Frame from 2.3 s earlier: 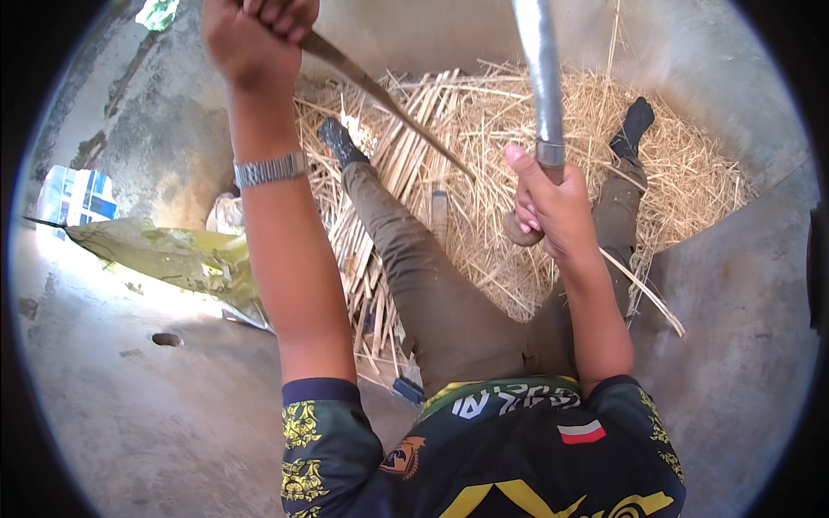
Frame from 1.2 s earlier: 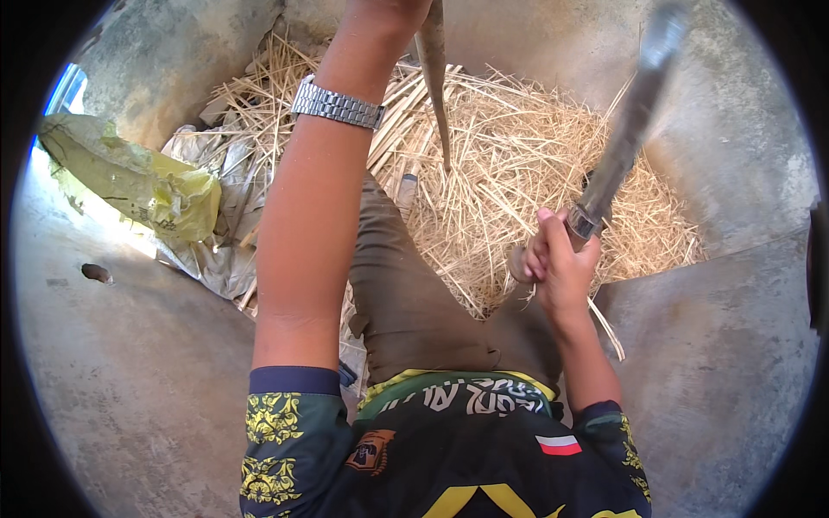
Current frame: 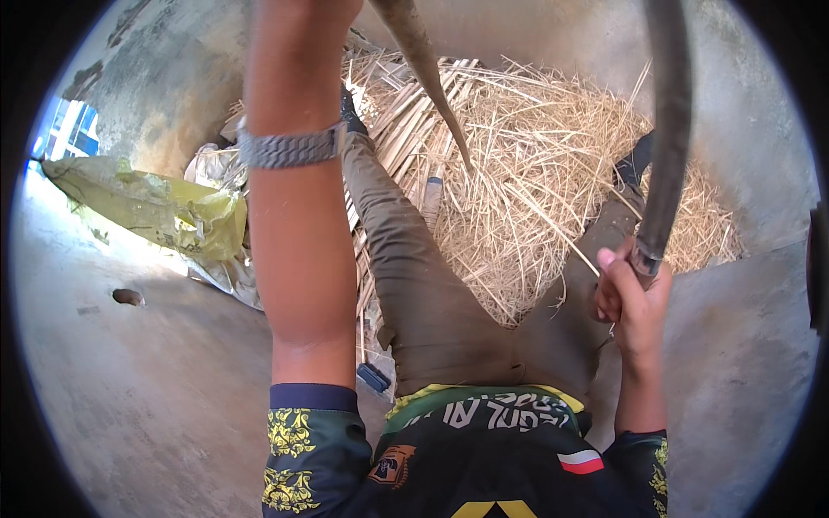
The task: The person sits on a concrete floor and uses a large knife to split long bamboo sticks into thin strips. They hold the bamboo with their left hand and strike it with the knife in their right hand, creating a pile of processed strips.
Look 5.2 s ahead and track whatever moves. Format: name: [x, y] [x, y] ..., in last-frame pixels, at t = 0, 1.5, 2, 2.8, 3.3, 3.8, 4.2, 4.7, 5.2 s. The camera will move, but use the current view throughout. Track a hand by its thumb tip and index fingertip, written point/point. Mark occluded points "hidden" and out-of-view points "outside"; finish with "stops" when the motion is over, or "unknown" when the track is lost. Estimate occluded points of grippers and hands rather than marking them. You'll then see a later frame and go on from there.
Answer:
large knife with wooden handle: [670, 149] [518, 148] [604, 91] [621, 133] [556, 128] [515, 175] [543, 137] [495, 179] [468, 143]
long bamboo strip: [431, 78] [450, 80] [452, 82] [454, 86] [449, 75] [476, 63] [487, 64] [477, 65] [458, 34]
right hand: [606, 251]/[615, 276] [522, 206]/[538, 217] [551, 138]/[564, 153] [547, 161]/[553, 179] [529, 193]/[545, 208] [517, 239]/[529, 247] [522, 209]/[540, 227] [501, 234]/[502, 240] [476, 178]/[477, 192]

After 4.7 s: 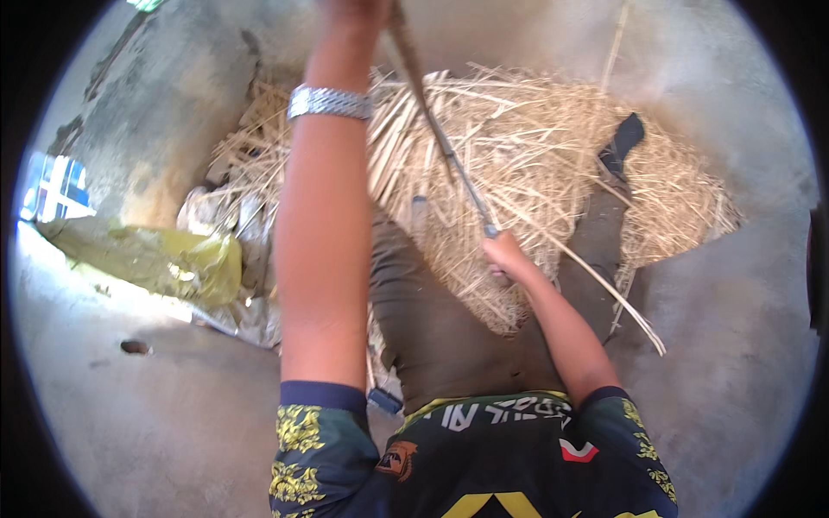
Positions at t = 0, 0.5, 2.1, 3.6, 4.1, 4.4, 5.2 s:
large knife with wooden handle: [469, 192] [435, 161] [369, 160] [421, 159] [473, 153] [452, 167] [481, 229]
long bamboo strip: [417, 88] [390, 62] hidden hidden hidden hidden [412, 127]
right hand: [484, 245]/[486, 251] [449, 195]/[452, 209] [440, 212]/[447, 220] [455, 207]/[459, 213] [472, 205]/[484, 214] [467, 201]/[475, 209] [495, 258]/[495, 266]

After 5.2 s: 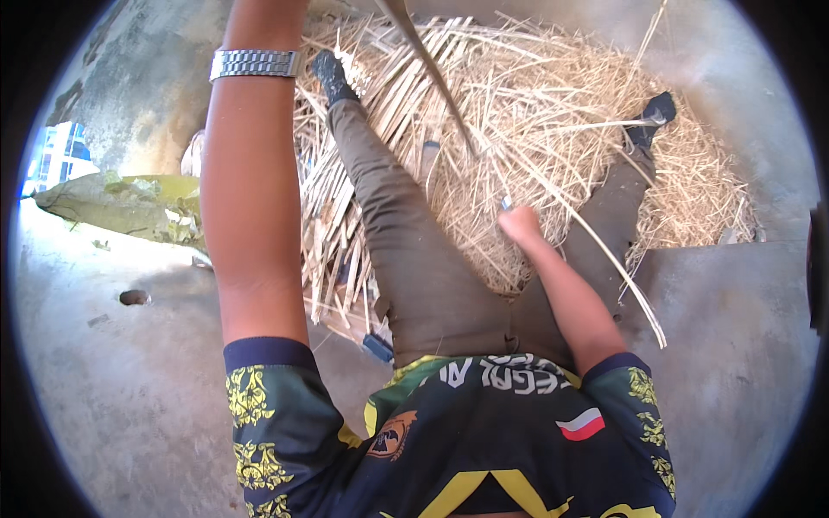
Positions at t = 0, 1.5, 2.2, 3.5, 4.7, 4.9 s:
large knife with wooden handle: [497, 181] [494, 156] [481, 68] [493, 147] [487, 174] [501, 163]
long bamboo strip: [430, 65] [377, 46] [376, 61] [568, 103] [577, 239] [606, 177]
right hand: [508, 213]/[507, 222] [511, 208]/[516, 211] [471, 124]/[475, 132] [505, 198]/[509, 182] [500, 205]/[503, 201] [506, 198]/[511, 193]

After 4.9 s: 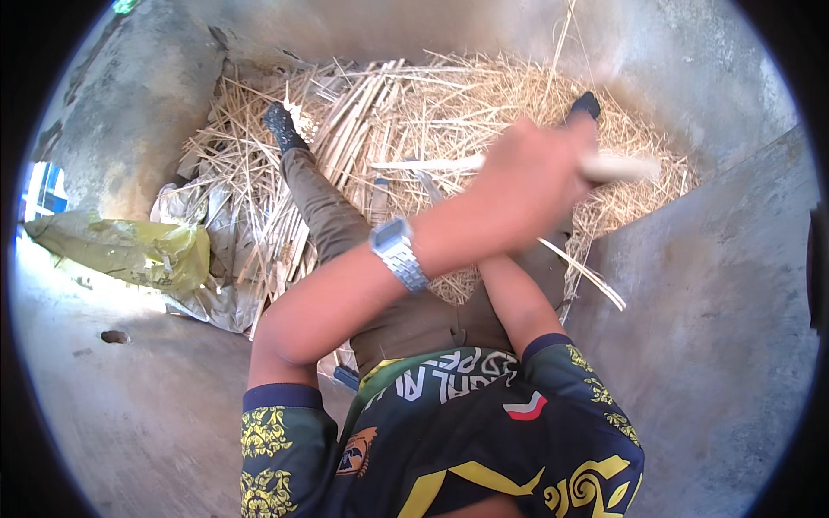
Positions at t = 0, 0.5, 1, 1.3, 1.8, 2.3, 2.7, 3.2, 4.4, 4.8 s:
large knife with wooden handle: [431, 190] [524, 119] [505, 124] [448, 156] [401, 180] [381, 176] [384, 178] [386, 178] [407, 140] [445, 124]
long bamboo strip: [486, 163] [162, 190] [214, 130] [245, 120] [300, 114] [290, 131] [278, 140] [270, 144] [263, 89] [285, 94]
right hand: [441, 221]/[446, 217] [530, 125]/[549, 126] [521, 170]/[524, 181] [469, 219]/[478, 224] [422, 259]/[437, 272] [412, 248]/[423, 256] [415, 245]/[426, 254] [424, 243]/[432, 248] [414, 245]/[426, 255] [439, 223]/[444, 238]

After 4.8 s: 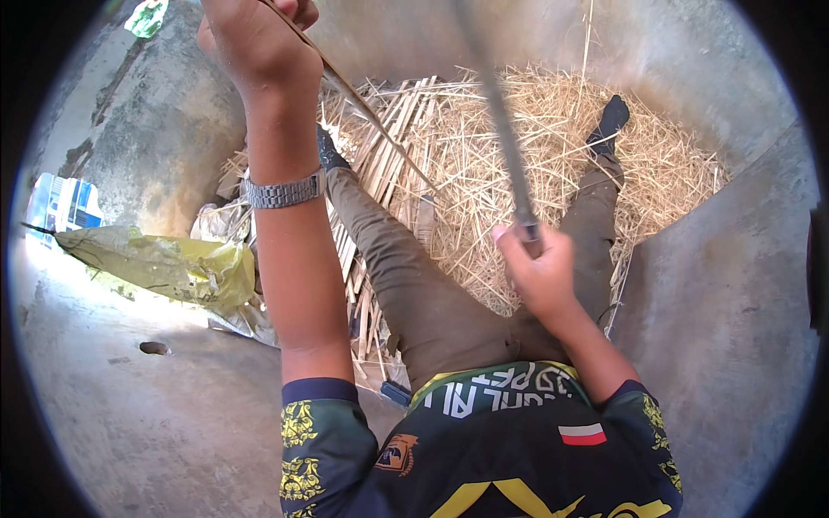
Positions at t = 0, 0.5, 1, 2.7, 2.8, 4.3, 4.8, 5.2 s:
large knife with wooden handle: [505, 136] [466, 192] [468, 208] [452, 193] [458, 200] [560, 110] [474, 126] [454, 207]
long bamboo strip: [356, 101] [385, 86] [383, 105] [367, 96] [370, 97] [371, 117] [357, 113] [363, 110]
left hand: outside outside outside outside outside outside outside/[255, 2] outside
right hand: [502, 233]/[506, 248] [492, 270]/[504, 283] [500, 264]/[509, 271] [480, 242]/[489, 254] [485, 243]/[493, 254] [521, 199]/[533, 218] [483, 205]/[497, 221] [489, 254]/[497, 262]

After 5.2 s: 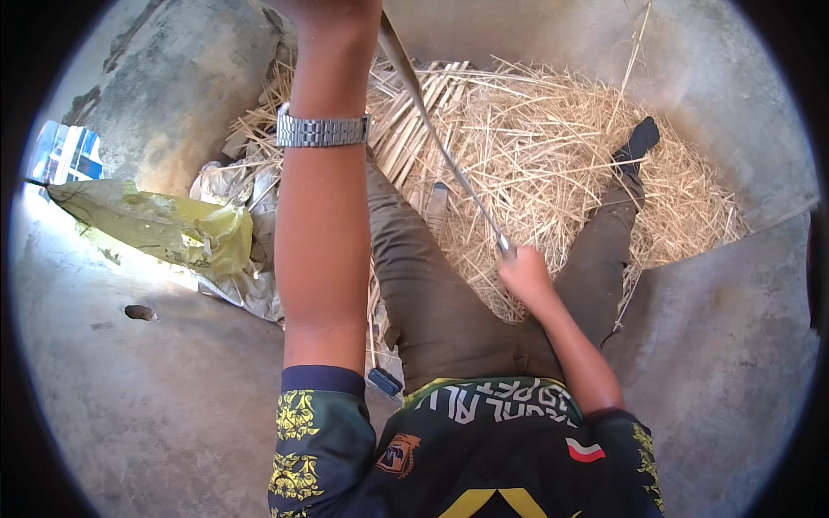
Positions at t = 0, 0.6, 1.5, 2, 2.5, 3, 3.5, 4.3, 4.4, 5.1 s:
large knife with wooden handle: [474, 201] [468, 190] [474, 155] [462, 184] [496, 208] [465, 181] [482, 218] [468, 181] [448, 146] [450, 202]
long bamboo strip: [411, 84] [391, 85] [384, 89] [404, 69] [437, 59] [428, 66] [435, 65] [400, 67] [403, 61] [382, 94]
right hand: [504, 256]/[510, 264] [500, 253]/[508, 262] [497, 227]/[497, 233] [475, 232]/[479, 227] [503, 255]/[506, 262] [488, 239]/[491, 244] [496, 257]/[502, 263] [501, 247]/[510, 257] [488, 235]/[496, 246] [470, 252]/[475, 256]

